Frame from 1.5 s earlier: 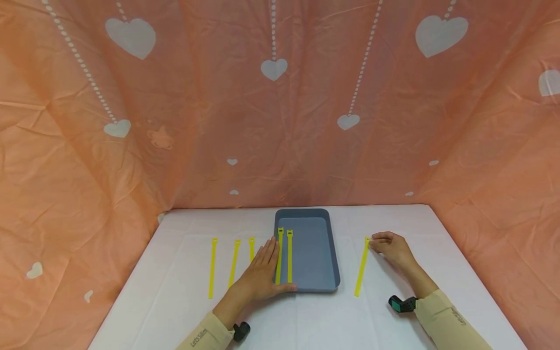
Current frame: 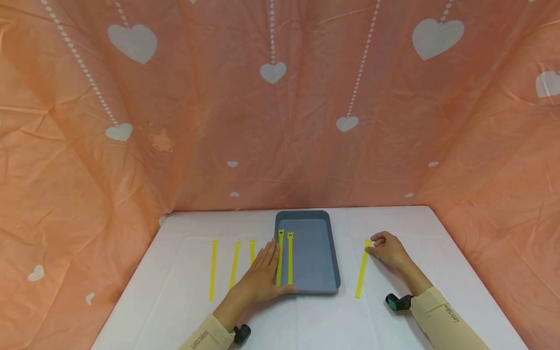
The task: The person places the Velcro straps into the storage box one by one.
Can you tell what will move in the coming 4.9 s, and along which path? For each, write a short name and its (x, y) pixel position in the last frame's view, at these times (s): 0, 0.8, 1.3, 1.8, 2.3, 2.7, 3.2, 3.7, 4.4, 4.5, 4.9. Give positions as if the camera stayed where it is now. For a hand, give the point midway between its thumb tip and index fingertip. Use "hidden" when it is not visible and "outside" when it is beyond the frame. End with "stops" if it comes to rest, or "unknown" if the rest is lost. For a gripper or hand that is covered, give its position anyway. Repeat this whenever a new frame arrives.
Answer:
yellow Velcro strap: (362, 269) (363, 269) (367, 272) (367, 271) (363, 263) (359, 258) (358, 250) (357, 241) (350, 233) (347, 232) (336, 234)
right hand: (367, 246) (366, 246) (362, 245) (360, 246) (356, 238) (354, 230) (356, 223) (355, 217) (348, 209) (346, 209) (335, 210)

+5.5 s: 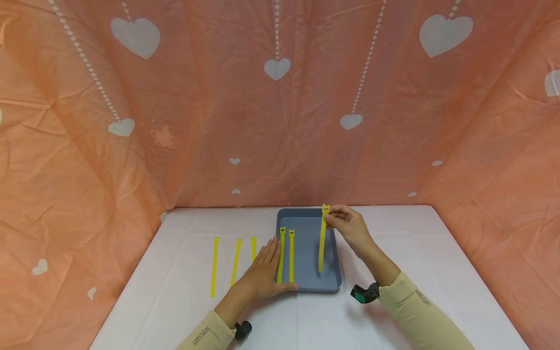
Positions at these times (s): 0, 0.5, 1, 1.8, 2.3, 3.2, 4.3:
yellow Velcro strap: (323, 238) (314, 243) (308, 251) (305, 254) (304, 256) stops
right hand: (322, 215) (313, 220) (307, 224) (302, 230) (301, 233) stops

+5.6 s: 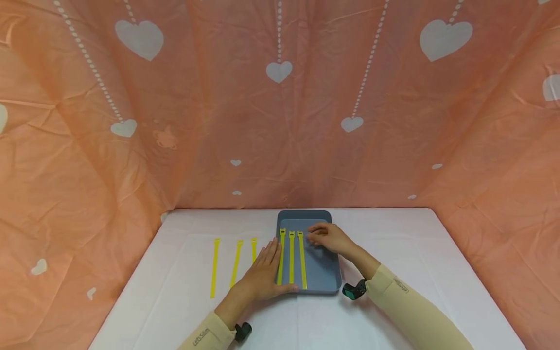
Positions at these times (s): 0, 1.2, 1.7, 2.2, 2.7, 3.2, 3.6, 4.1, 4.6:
left hand: (286, 265) (286, 265) (286, 266) (286, 265) (285, 265) (274, 256) (253, 247) (231, 243) (219, 242)
right hand: (305, 234) (321, 252) (320, 258) unknown

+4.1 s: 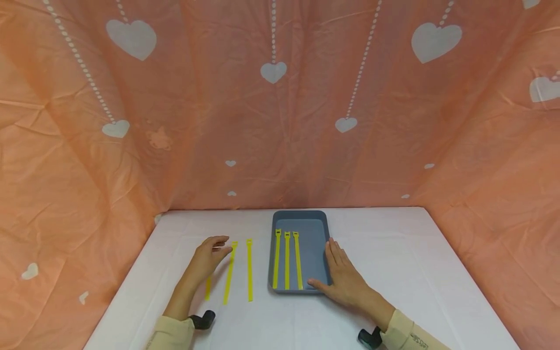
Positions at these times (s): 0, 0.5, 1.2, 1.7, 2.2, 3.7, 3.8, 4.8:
yellow Velcro strap: (208, 287) (208, 287) (208, 287) (208, 287) (214, 270) (218, 267) (217, 267) (222, 262)
left hand: (226, 244) (214, 243) (207, 244) (207, 245) (208, 246) (208, 245) (208, 244) (206, 240)

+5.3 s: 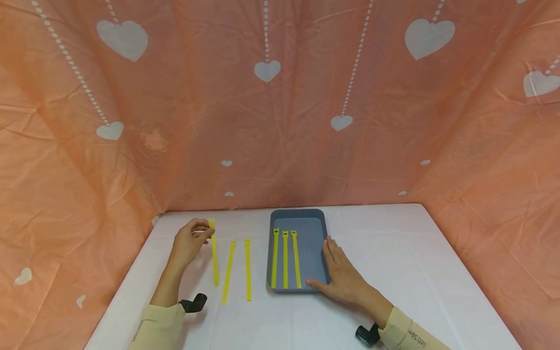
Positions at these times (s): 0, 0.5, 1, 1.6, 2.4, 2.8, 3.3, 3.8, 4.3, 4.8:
yellow Velcro strap: (214, 253) (225, 244) (238, 239) (261, 237) (289, 242) (298, 245) (306, 248) (308, 251) stops
left hand: (209, 228) (217, 219) (230, 216) (253, 215) (282, 218) (292, 222) (300, 225) (303, 228) (302, 231) (300, 233)

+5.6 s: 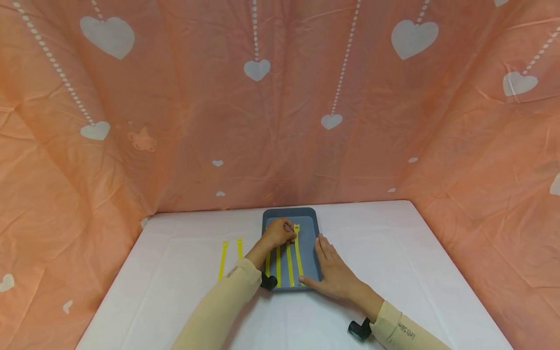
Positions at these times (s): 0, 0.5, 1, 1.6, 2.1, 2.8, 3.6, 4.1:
left hand: (292, 234) (292, 234) (291, 233) (292, 233) (287, 230) (262, 231) (232, 233) (220, 240)

